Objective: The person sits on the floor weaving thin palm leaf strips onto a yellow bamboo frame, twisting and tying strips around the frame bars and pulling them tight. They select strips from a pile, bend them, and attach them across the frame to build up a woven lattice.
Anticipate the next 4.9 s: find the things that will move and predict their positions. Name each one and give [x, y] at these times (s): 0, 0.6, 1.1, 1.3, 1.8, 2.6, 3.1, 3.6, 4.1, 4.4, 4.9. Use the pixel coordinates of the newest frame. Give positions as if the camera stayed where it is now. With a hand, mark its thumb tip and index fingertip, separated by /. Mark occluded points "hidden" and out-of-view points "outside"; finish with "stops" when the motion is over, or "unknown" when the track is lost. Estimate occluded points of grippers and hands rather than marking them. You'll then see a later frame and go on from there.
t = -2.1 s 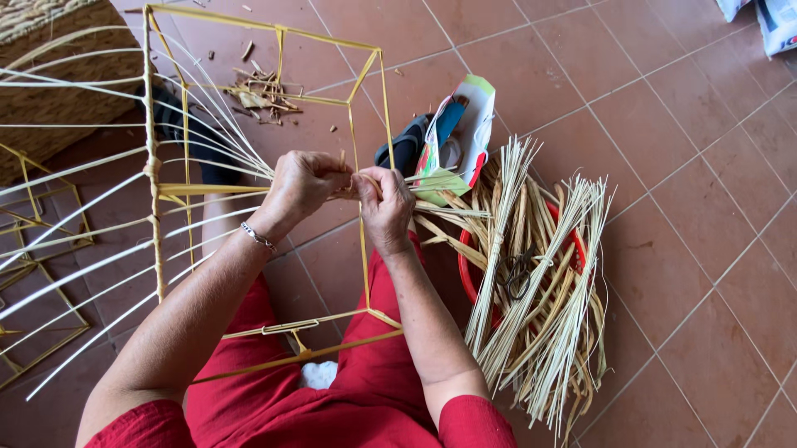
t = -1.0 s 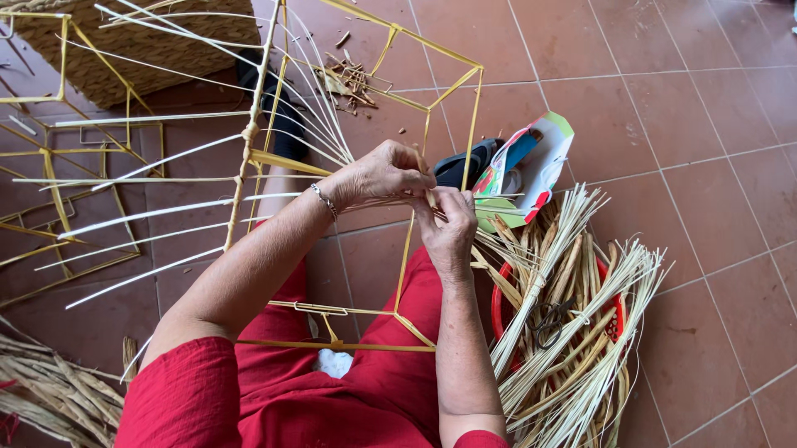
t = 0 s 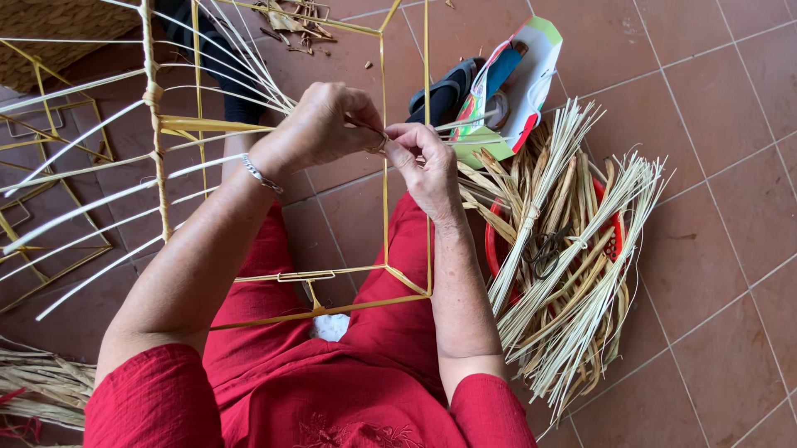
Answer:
yellow frame with tied white strips: [293, 149] [287, 156] [288, 147] [287, 143] [266, 142] [263, 123] [317, 146] [324, 37] [312, 13] [316, 23] [317, 79]
left hand: [377, 142]/[370, 128] [363, 114]/[348, 110] [339, 89]/[338, 64] [355, 76]/[343, 49] [330, 87]/[319, 55] [165, 231]/[156, 226] [329, 246]/[335, 223] [292, 77]/[312, 60] [332, 110]/[330, 104] [338, 136]/[336, 136] [300, 171]/[292, 170]
right hand: [390, 143]/[391, 143] [389, 177]/[395, 178] [432, 263]/[448, 237] [421, 281]/[407, 278] [389, 300]/[362, 277] [446, 196]/[432, 191] [475, 214]/[456, 199] [458, 113]/[442, 108] [410, 95]/[397, 92] [390, 140]/[383, 135] [337, 178]/[332, 178]

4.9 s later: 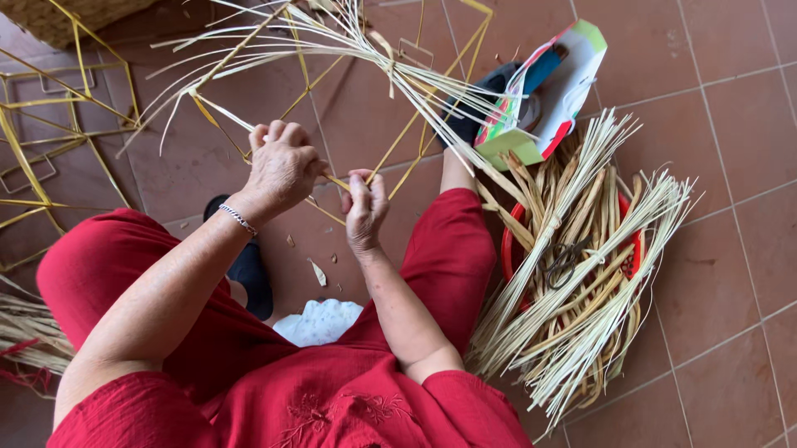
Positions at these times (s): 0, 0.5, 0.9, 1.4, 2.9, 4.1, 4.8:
yellow frame with tied white strips: [349, 81] [320, 112] [294, 121] [294, 122] [298, 113] [288, 96] [296, 102]
left hand: [323, 169]/[316, 166] [269, 193]/[261, 192] [226, 191]/[226, 187] [200, 182]/[207, 182] [176, 157]/[186, 169] [180, 152]/[188, 165] [176, 147]/[185, 162]
right hand: [358, 178]/[353, 178] [298, 222]/[299, 214] [289, 276]/[286, 270] [444, 116]/[442, 113] [433, 94]/[430, 91] [406, 33]/[412, 33] [410, 33]/[405, 49]

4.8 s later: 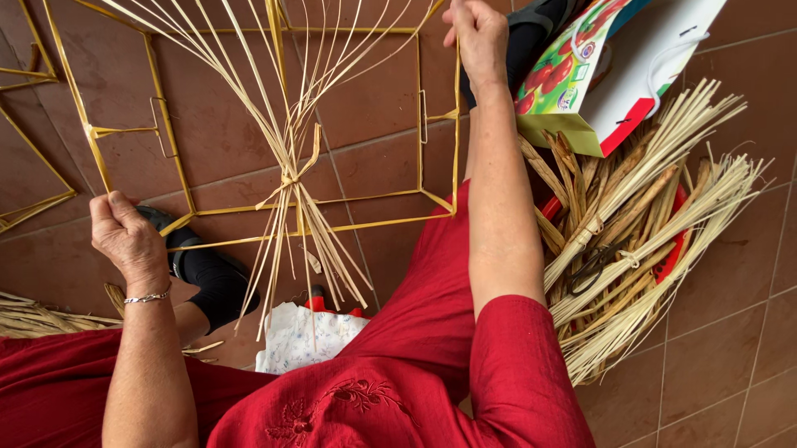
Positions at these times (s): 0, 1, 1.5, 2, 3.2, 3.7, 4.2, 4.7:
yellow frame with tied white strips: [274, 112] [284, 197] [281, 173] [359, 30] outside stops
bare yellow box frame: [27, 143] [27, 143] [27, 143] [27, 143] [27, 143] [27, 143] outside outside
left hand: [109, 180]/[127, 195] [90, 234]/[96, 231] [99, 244]/[129, 242] outside [137, 200]/[135, 179] outside outside outside
right hand: outside/[440, 10] [453, 230]/[449, 224] [457, 215]/[443, 214] [558, 153]/[540, 150] outside [425, 134]/[426, 135] [380, 205]/[385, 196] [379, 240]/[381, 230]

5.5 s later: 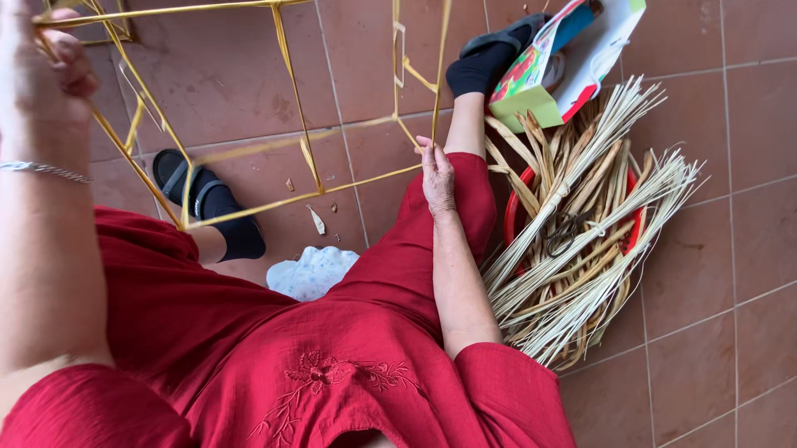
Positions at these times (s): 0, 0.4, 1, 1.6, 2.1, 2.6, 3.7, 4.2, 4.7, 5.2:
bare yellow box frame: [268, 100] [312, 107] [330, 106] [330, 92] [311, 115] [307, 98] [285, 86] [290, 83] [288, 90] [294, 79]
wide tan dried leaf strip: hidden hidden hidden hidden hidden hidden hidden [545, 317] [587, 361] [616, 379]
left hand: outside/[66, 17] [196, 25]/[153, 5] [300, 114]/[301, 111] [350, 149]/[336, 153] unknown
right hand: [426, 139]/[419, 131] [442, 141]/[441, 134] [447, 128]/[436, 125] [440, 135]/[437, 127] [421, 136]/[452, 117] [422, 133]/[443, 104] [508, 268]/[511, 267] [527, 312]/[532, 321] [586, 359]/[590, 361] [610, 378]/[607, 378]

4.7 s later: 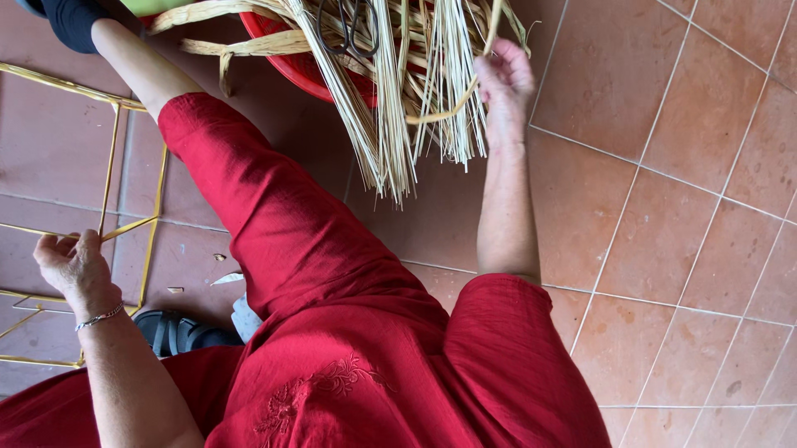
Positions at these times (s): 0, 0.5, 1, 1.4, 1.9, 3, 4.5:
bare yellow box frame: [68, 212] [16, 187] stops
tied bundle of thin white strips: [318, 44] [318, 44] [318, 44] outside outside outside outside
wide tan dried leaf strip: [486, 56] [512, 40] hidden hidden hidden hidden hidden
narrow tan dried leaf strip: hidden hidden hidden hidden hidden outside [190, 276]
left hand: [90, 221]/[42, 211] [79, 228]/[47, 206] outside [33, 334]/[37, 342] [119, 196]/[124, 215] [133, 178]/[139, 193] [62, 329]/[57, 326]
right hand: [482, 57]/[489, 51] [507, 47]/[505, 52] [383, 14]/outside [338, 35]/[337, 18] outside/[388, 15] outside [109, 266]/[108, 266]

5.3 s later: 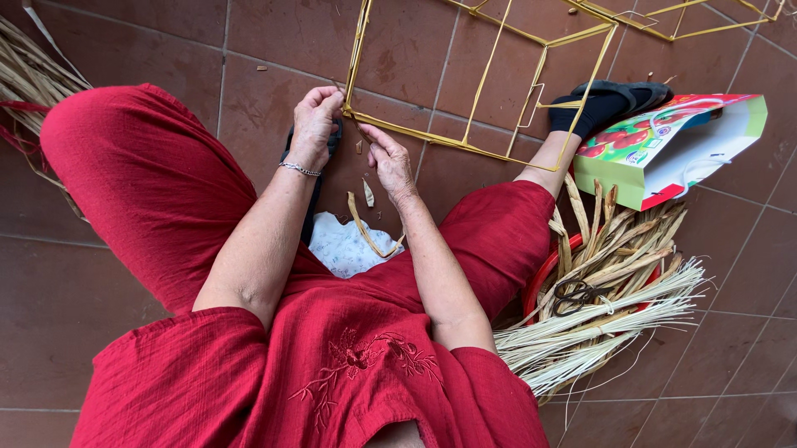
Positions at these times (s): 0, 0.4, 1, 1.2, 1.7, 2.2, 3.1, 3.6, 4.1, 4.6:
bare yellow box frame: [479, 68] [476, 72] [484, 73] [484, 73] [476, 76] [472, 86] stops
narrow tan dried leaf strip: [380, 249] [381, 249] [417, 64] [416, 37] [450, 85] [383, 103] [409, 104] [360, 204] [360, 203] [462, 62]
left hand: [341, 92]/[342, 91] [349, 117]/[351, 112] [345, 117]/[355, 111] [353, 128]/[358, 112] [358, 131]/[363, 126] [348, 139]/[361, 126] [355, 147]/[361, 140] [342, 144]/[360, 125] [354, 145]/[367, 121] [357, 149]/[364, 139]
right hand: [369, 139]/[357, 117] [369, 140]/[362, 131] [436, 62]/[409, 50] [449, 18]/[417, 11] [550, 20]/[492, 11] [362, 178]/[371, 159] [452, 82]/[454, 120] [353, 205]/[354, 203] [343, 193]/[345, 187] [503, 43]/[481, 31]

